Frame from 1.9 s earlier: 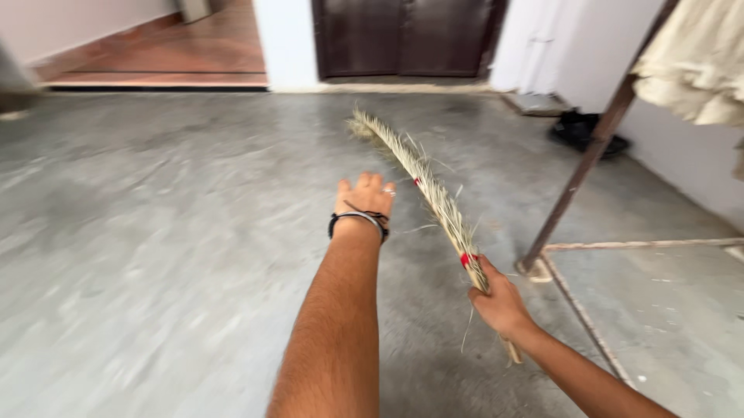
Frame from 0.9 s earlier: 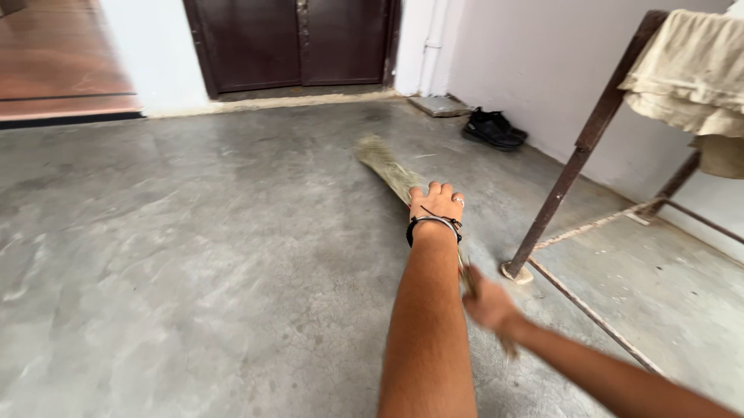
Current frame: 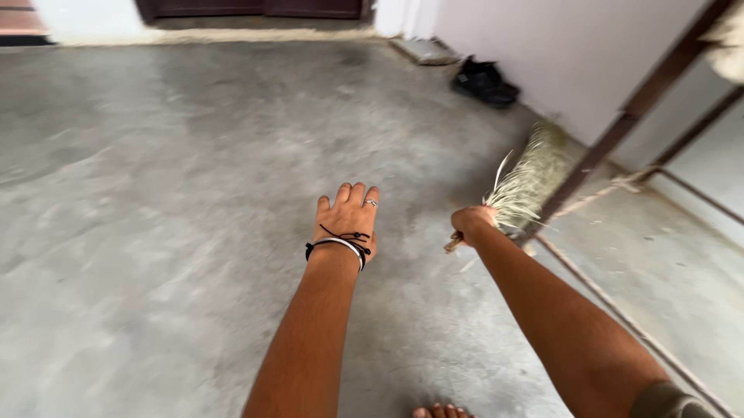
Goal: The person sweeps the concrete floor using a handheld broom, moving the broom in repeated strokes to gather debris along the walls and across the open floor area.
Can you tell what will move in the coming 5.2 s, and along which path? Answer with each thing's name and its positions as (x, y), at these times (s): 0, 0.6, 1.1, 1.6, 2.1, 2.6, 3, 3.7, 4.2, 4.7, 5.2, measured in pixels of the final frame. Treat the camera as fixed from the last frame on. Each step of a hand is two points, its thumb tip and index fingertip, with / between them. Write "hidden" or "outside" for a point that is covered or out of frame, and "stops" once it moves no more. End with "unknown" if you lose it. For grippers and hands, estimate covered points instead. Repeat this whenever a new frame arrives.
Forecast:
straw hand broom with red ties: (528, 183) (298, 156) (289, 90) (392, 90) (193, 111) outside (52, 197) (183, 211) outside (196, 110) (252, 114)
left hand: (366, 234)/(370, 189) (207, 252)/(212, 209) (200, 206)/(202, 162) (227, 141)/(236, 119) (171, 190)/(182, 166) (11, 251)/(37, 210) (64, 327)/(61, 277) outside/(51, 376) outside (2, 252)/(0, 225) (96, 102)/(110, 91)
right hand: (464, 218)/(472, 223) (311, 271)/(325, 227) (366, 189)/(367, 158) (394, 148)/(400, 148) (256, 183)/(253, 169) (165, 350)/(115, 330) (277, 283)/(260, 241) (300, 310)/(285, 275) outside (295, 231)/(294, 202) (326, 198)/(320, 174)

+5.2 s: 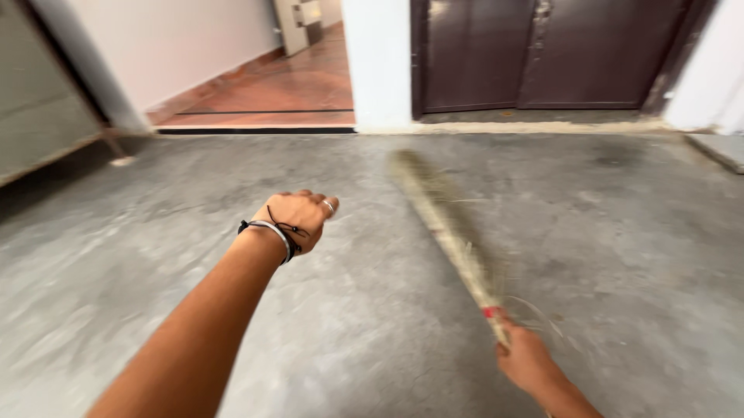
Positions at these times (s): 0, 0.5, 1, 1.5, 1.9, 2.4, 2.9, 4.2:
straw hand broom with red ties: (450, 226) (434, 172) (492, 178) (265, 195) (275, 146) (362, 162) (264, 180) (329, 132)
left hand: (315, 221)/(330, 211) (374, 200)/(383, 187) (381, 192)/(389, 171) (352, 181)/(359, 165) (352, 183)/(352, 160) (273, 217)/(283, 199) (139, 258)/(157, 242) (145, 135)/(156, 132)
right hand: (499, 343)/(503, 308) (513, 272)/(523, 245) (493, 248)/(511, 235) (347, 257)/(343, 247) (367, 208)/(374, 189) (378, 218)/(392, 211) (291, 252)/(299, 231) (365, 173)/(367, 166)

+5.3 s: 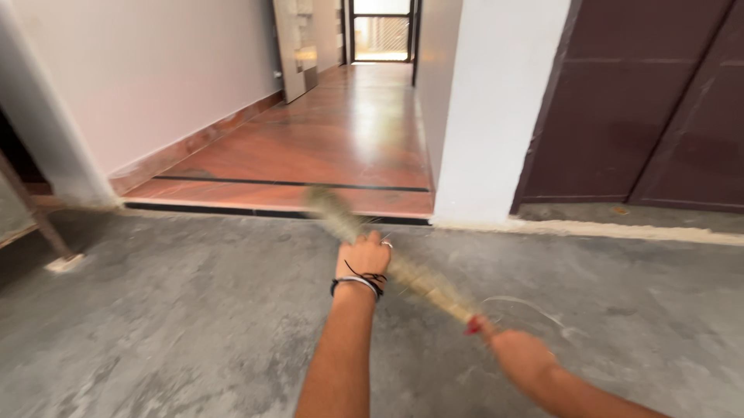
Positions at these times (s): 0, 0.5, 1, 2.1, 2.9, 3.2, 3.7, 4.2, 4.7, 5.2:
straw hand broom with red ties: (398, 267) (319, 221) (390, 218) (274, 244) (247, 221) (220, 208) (213, 240) (145, 307) (102, 314) (80, 266)
left hand: (379, 258)/(382, 249) (390, 254)/(396, 235) (280, 311)/(290, 287) (217, 269)/(222, 253) (161, 220)/(169, 208) (93, 258)/(96, 241) (69, 274)/(73, 255) outside/(1, 278) outside outside
right hand: (514, 348)/(483, 311) (476, 274)/(455, 249) (431, 281)/(428, 259) (401, 261)/(379, 246) (365, 226)/(351, 212) (292, 224)/(292, 223) (323, 233)/(305, 225) (310, 229)/(282, 227) (264, 272)/(243, 264) (154, 311)/(146, 296)

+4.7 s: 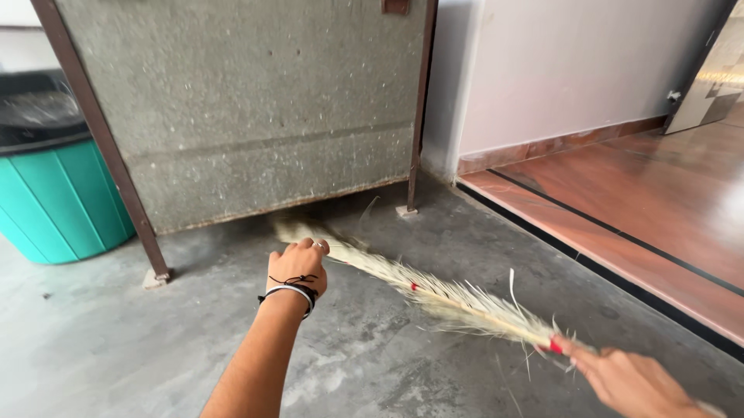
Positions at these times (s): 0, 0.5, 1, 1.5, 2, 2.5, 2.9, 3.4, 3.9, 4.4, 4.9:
straw hand broom with red ties: (416, 287) (418, 233) (343, 255) (348, 352) (476, 317) outside (167, 355) outside (290, 356) outside outside
left hand: (313, 268)/(324, 251) (311, 348)/(314, 334) (296, 389)/(305, 368) (324, 329)/(337, 317) (349, 338)/(371, 327) (242, 368)/(258, 353) (5, 414)/(67, 347) outside outside outside outside
right hand: (585, 365)/(560, 334) (444, 306)/(445, 287) (430, 323)/(423, 299) (534, 408)/(501, 380) outside outside outside/(307, 414) outside outside outside outside

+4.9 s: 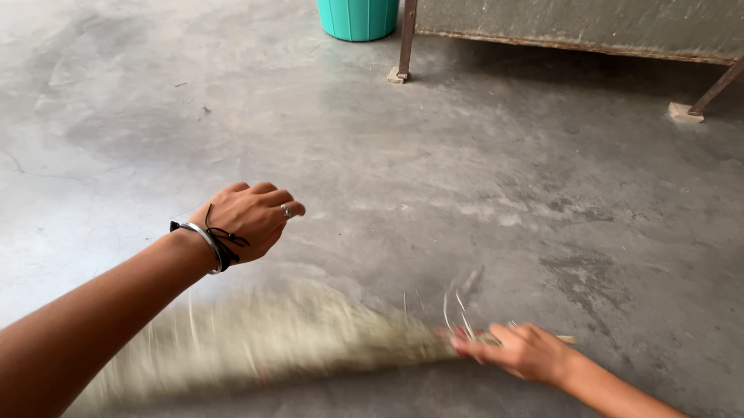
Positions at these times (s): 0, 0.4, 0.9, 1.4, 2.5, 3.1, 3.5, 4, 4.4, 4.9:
straw hand broom with red ties: (265, 351) (347, 232) (258, 98) (151, 404) (197, 200) (248, 157) (126, 81) (121, 178) (143, 81) outside
left hand: (282, 218)/(296, 211) (257, 195)/(272, 190) (204, 222)/(223, 204) (141, 278)/(146, 245) (211, 231)/(204, 240) (278, 189)/(282, 187) (193, 132)/(193, 106) (99, 181)/(103, 173) (80, 167)/(97, 166) (48, 162)/(63, 159)
right hand: (488, 348)/(461, 336) (510, 268)/(487, 244) (367, 193)/(358, 169) (362, 342)/(332, 336) (386, 269)/(370, 241) (384, 227)/(374, 197) (315, 137)/(292, 108) (293, 185)/(241, 177) (249, 146)/(239, 124) (214, 234)/(154, 227)

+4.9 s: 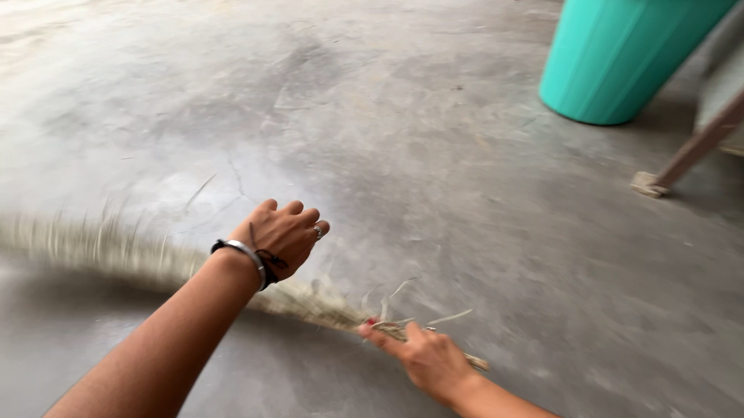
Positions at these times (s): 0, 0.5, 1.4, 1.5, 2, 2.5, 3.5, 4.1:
straw hand broom with red ties: (186, 267) (304, 164) (636, 145) (622, 169) (491, 85) (510, 148) (429, 145) (373, 97)
left hand: (300, 239)/(309, 233) (262, 186)/(266, 183) (457, 136)/(452, 132) (452, 137)/(447, 134) (417, 147)/(415, 147) (404, 136)/(410, 136) (332, 130)/(339, 131) (338, 127)/(355, 121)
right hand: (415, 347)/(364, 327) (420, 236)/(393, 209) outside outside (575, 171)/(576, 157) (529, 249)/(524, 244) (468, 222)/(476, 212) (464, 230)/(462, 199)

